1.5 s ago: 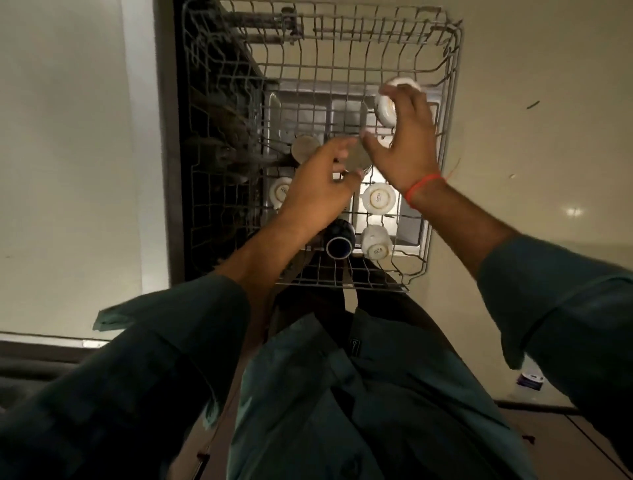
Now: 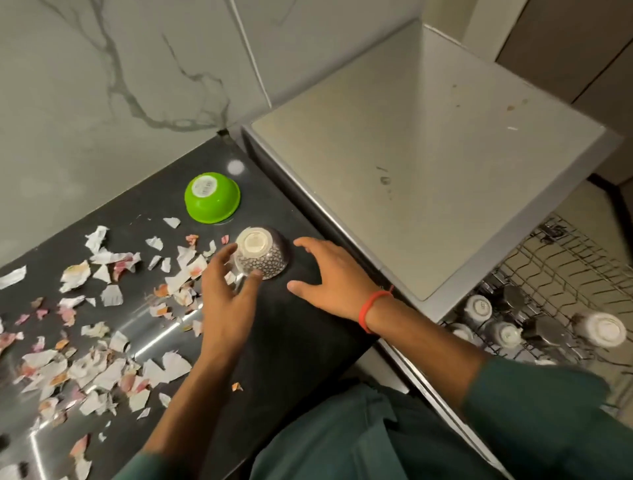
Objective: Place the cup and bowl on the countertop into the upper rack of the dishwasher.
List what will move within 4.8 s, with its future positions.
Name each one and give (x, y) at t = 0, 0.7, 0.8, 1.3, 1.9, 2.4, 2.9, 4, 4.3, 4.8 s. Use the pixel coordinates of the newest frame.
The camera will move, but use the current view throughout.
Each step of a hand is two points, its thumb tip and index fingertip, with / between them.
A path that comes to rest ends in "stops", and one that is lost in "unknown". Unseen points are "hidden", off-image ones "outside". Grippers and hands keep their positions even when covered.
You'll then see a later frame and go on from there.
patterned ceramic cup: (260, 252) (265, 246) (280, 243) (497, 267) (630, 327) (584, 300) (556, 294) stops
left hand: (256, 272)/(236, 245) (268, 279)/(238, 239) (279, 283)/(248, 237) (500, 316)/(503, 249) outside outside/(628, 328) outside/(619, 335) (615, 325)/(601, 274) (474, 275)/(460, 231) (295, 249)/(273, 221)
right hand: (290, 287)/(297, 240) (261, 274)/(278, 215) (272, 271)/(294, 213) (455, 288)/(510, 239) (612, 342)/(631, 312) (580, 307)/(612, 298) (564, 313)/(582, 290) (617, 298)/(632, 281) (513, 261)/(527, 239) (337, 237)/(345, 204)

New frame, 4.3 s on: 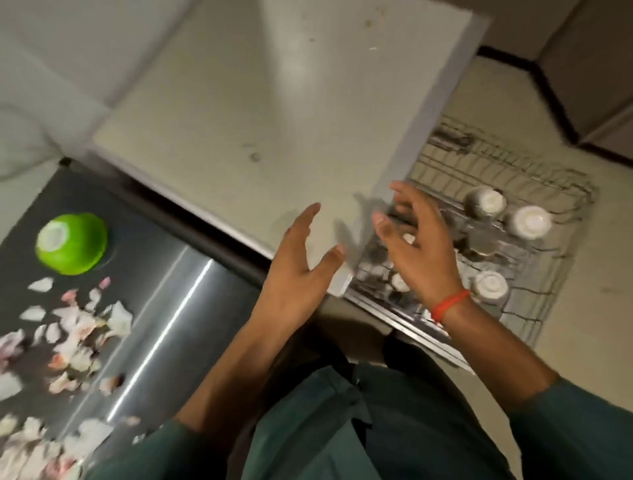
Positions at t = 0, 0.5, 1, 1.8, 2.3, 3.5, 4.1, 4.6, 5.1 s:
green plastic bowl: (71, 243) (71, 243) (80, 237) (98, 257) (274, 260) (500, 237) (473, 178) (451, 183) (443, 185)
left hand: (341, 244)/(319, 199) (156, 280)/(128, 255) (95, 242)/(44, 218) (110, 266)/(45, 225) (295, 293)/(234, 217) (482, 234)/(496, 209) (483, 213)/(482, 200) (465, 216)/(463, 203) (461, 233)/(458, 220)
right hand: (378, 214)/(390, 183) (186, 256)/(186, 213) (196, 239)/(197, 206) (212, 263)/(216, 231) (296, 224)/(274, 223) (492, 272)/(524, 195) (462, 189)/(491, 160) (445, 195)/(464, 162) (439, 196)/(455, 165)

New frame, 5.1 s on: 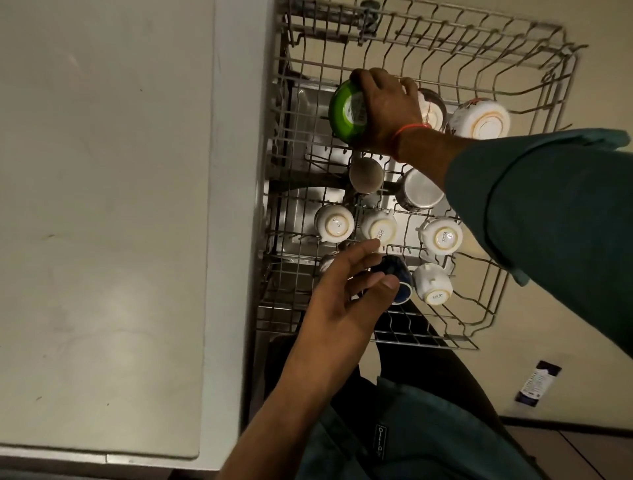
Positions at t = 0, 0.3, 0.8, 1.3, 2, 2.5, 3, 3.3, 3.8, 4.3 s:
left hand: (386, 283)/(378, 245) (394, 307)/(389, 267) (435, 330)/(434, 284) (548, 419)/(542, 372) outside outside outside outside outside outside
right hand: (348, 141)/(357, 75) (352, 143)/(360, 76) (419, 244)/(446, 203) (546, 349)/(576, 298) outside outside outside outside outside outside

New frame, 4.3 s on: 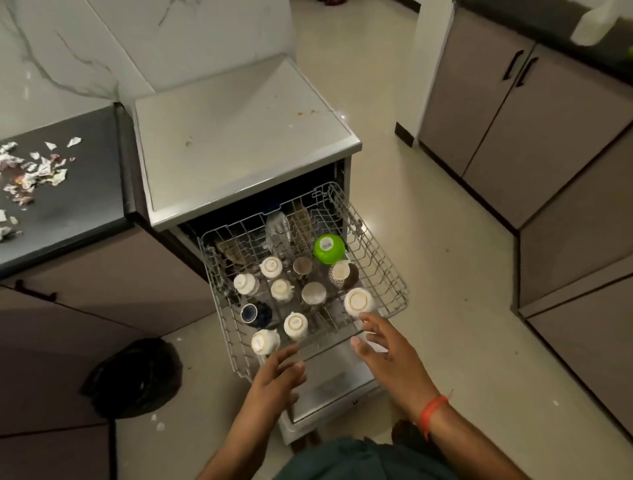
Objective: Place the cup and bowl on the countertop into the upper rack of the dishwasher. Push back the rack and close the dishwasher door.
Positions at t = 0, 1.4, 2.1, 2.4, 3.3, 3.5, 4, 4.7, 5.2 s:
upper wire dishwasher rack: (300, 280) (300, 280) (300, 280) (298, 270) (282, 235) (276, 220) (271, 214) (270, 215) hidden
left hand: (302, 365)/(302, 349) (293, 359)/(298, 360) (292, 360)/(291, 369) (295, 336)/(293, 354) (266, 270)/(270, 278) (265, 256)/(264, 260) (255, 245)/(254, 241) (266, 259)/(264, 258) (315, 362)/(311, 371)
right hand: (352, 339)/(357, 314) (366, 311)/(364, 317) (369, 295)/(379, 311) (366, 275)/(379, 302) (336, 220)/(342, 244) (329, 210)/(327, 228) (314, 206)/(311, 206) (315, 214)/(311, 216) (355, 328)/(358, 336)

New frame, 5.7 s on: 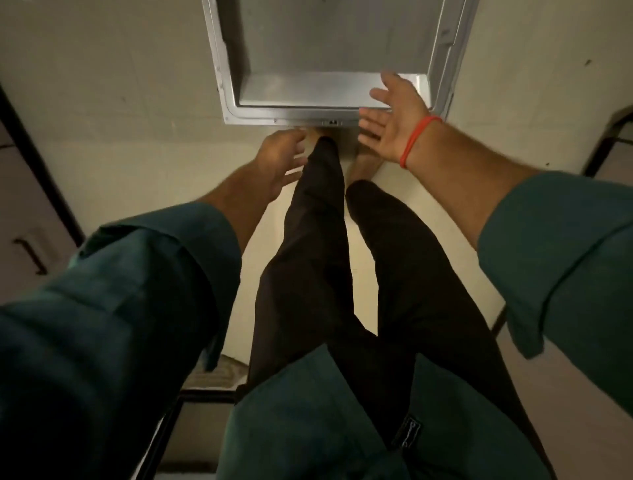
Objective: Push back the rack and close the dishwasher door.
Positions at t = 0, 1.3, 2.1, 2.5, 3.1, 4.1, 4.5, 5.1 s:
steel dishwasher door: (334, 49) (329, 72) (329, 67) (332, 39) outside hidden hidden hidden
left hand: (306, 134)/(306, 137) (281, 109)/(287, 132) (260, 120)/(292, 116) (254, 121)/(291, 119) (204, 19)/(249, 40) unknown
right hand: (378, 77)/(366, 95) (379, 111)/(364, 132) (385, 113)/(372, 131) (401, 121)/(382, 139) outside/(441, 20) unknown

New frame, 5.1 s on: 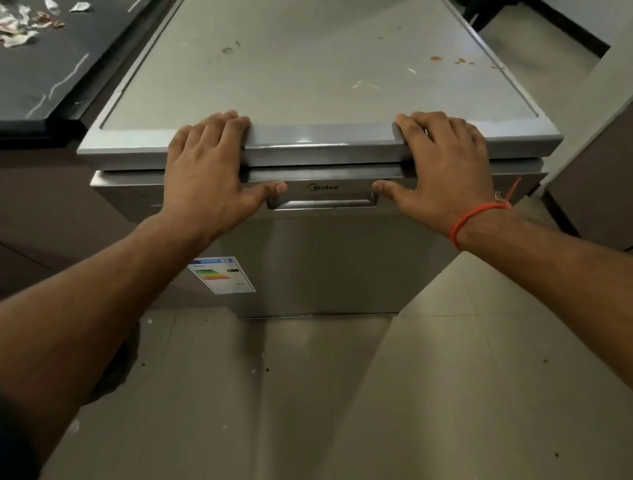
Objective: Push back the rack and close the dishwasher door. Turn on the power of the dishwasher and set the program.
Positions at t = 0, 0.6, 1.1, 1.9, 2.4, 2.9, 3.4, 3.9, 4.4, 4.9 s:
steel dishwasher door: (321, 242) (318, 232) (321, 240) (313, 221) (313, 221) (313, 221) (313, 221) hidden hidden hidden
left hand: (286, 181)/(246, 121) (283, 169)/(247, 131) (287, 167)/(248, 132) (277, 203)/(247, 113) (268, 235)/(252, 153) (281, 159)/(256, 122) outside outside outside outside
right hand: (374, 183)/(403, 118) (372, 176)/(402, 130) (370, 171)/(401, 128) (362, 196)/(399, 125) (363, 230)/(394, 133) (352, 131)/(383, 119) outside outside outside outside

